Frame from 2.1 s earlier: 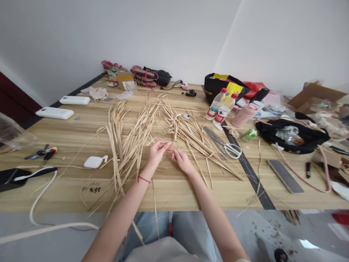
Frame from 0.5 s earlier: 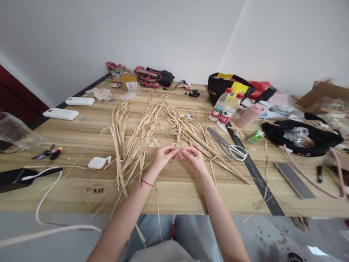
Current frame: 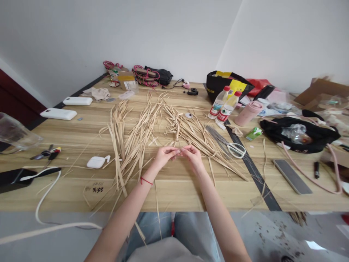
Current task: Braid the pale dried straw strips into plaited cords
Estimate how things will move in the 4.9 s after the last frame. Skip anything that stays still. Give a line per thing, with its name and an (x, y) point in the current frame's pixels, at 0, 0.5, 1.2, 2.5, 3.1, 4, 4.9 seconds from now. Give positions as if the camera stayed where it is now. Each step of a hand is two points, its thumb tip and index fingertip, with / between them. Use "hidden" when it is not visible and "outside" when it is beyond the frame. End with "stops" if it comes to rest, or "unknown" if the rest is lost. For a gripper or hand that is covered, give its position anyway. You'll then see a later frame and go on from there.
left hand: (180, 152)/(181, 153) (180, 153)/(181, 155) (180, 151)/(180, 152) (173, 146)/(170, 145) (173, 146)/(170, 145) (175, 146)/(175, 149) (175, 146)/(175, 149)
right hand: (182, 150)/(184, 150) (182, 150)/(184, 149) (183, 150)/(184, 149) (177, 153)/(174, 155) (176, 154)/(173, 153) (179, 151)/(175, 155) (179, 151)/(179, 159)

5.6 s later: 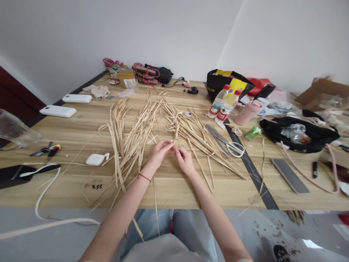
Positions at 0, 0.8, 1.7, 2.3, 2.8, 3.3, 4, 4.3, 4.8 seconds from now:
long pale straw strip: (173, 145) (167, 146) (155, 151) (155, 150) (153, 148) (152, 146) (153, 148) stops
left hand: (173, 145)/(172, 144) (168, 141)/(166, 141) (173, 151)/(174, 152) (173, 151)/(176, 151) (170, 146)/(169, 145) (170, 146)/(170, 146) (171, 147)/(171, 152) (170, 147)/(172, 150) (171, 149)/(172, 149)
right hand: (175, 151)/(175, 157) (171, 158)/(170, 161) (178, 152)/(177, 151) (186, 144)/(184, 141) (179, 154)/(173, 145) (177, 153)/(175, 139) (178, 156)/(176, 139) (176, 155)/(174, 140) (173, 154)/(172, 144)

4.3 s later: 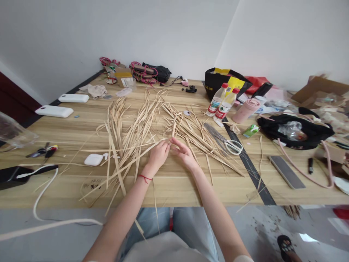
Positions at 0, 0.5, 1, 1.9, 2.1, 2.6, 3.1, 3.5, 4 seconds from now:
long pale straw strip: (152, 147) (151, 149) (151, 149) (151, 142) (149, 143) (147, 156) stops
right hand: (175, 154)/(173, 139) (172, 152)/(171, 142) (174, 148)/(172, 144) (173, 142)/(170, 144) (174, 142)/(171, 143) (176, 142)/(174, 144) (178, 140)/(176, 142) (176, 144)/(173, 146) (175, 144)/(173, 146)

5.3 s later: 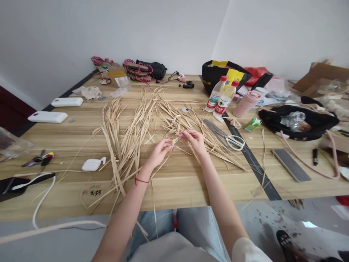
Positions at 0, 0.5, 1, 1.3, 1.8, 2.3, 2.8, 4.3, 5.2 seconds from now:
long pale straw strip: (159, 164) (166, 149) (171, 144) (174, 150) (178, 160) (168, 169) (173, 144) (171, 168) (169, 173)
left hand: (171, 147)/(173, 143) (171, 147)/(174, 142) (172, 151)/(178, 148) (175, 151)/(177, 152) (179, 158)/(180, 158) (168, 153)/(175, 150) (176, 157)/(174, 158) (157, 157)/(151, 138) (161, 171)/(181, 172)

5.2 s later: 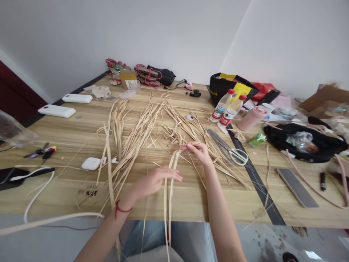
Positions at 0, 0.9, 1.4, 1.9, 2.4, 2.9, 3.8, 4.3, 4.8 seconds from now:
plaited straw cord: (179, 139) (179, 140) (176, 141) stops
long pale straw strip: (170, 182) (161, 192) (148, 193) (145, 196) (144, 198) (146, 193) (145, 185) stops
left hand: (162, 178)/(182, 182) (178, 159)/(180, 161) (168, 161)/(169, 164) (170, 156)/(173, 158) (170, 157)/(174, 151) (172, 155)/(173, 154) (164, 150)/(163, 146) (168, 151)/(167, 148) (169, 152)/(168, 149)
right hand: (188, 146)/(185, 148) (188, 147)/(186, 147) (180, 152)/(177, 152) (174, 153)/(171, 153) (173, 151)/(171, 148) (171, 151)/(169, 145) (170, 151)/(172, 148) stops

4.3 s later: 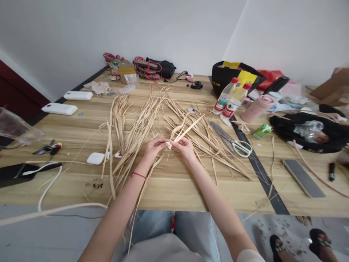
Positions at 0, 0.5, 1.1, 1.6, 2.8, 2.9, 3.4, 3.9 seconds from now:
long pale straw strip: (148, 177) (149, 176) (150, 175) (151, 174) (150, 184) (150, 184) (157, 180) (184, 166)
left hand: (168, 145)/(168, 142) (170, 145)/(169, 142) (169, 144)/(168, 142) (170, 144)/(169, 142) (173, 148)/(174, 150) (174, 149)/(174, 151) stops
right hand: (172, 144)/(174, 140) (174, 145)/(174, 140) (174, 149)/(175, 147) (183, 136)/(186, 136) (181, 142)/(180, 142) (182, 141)/(181, 141) (187, 135)/(187, 136) (185, 135)/(184, 136)

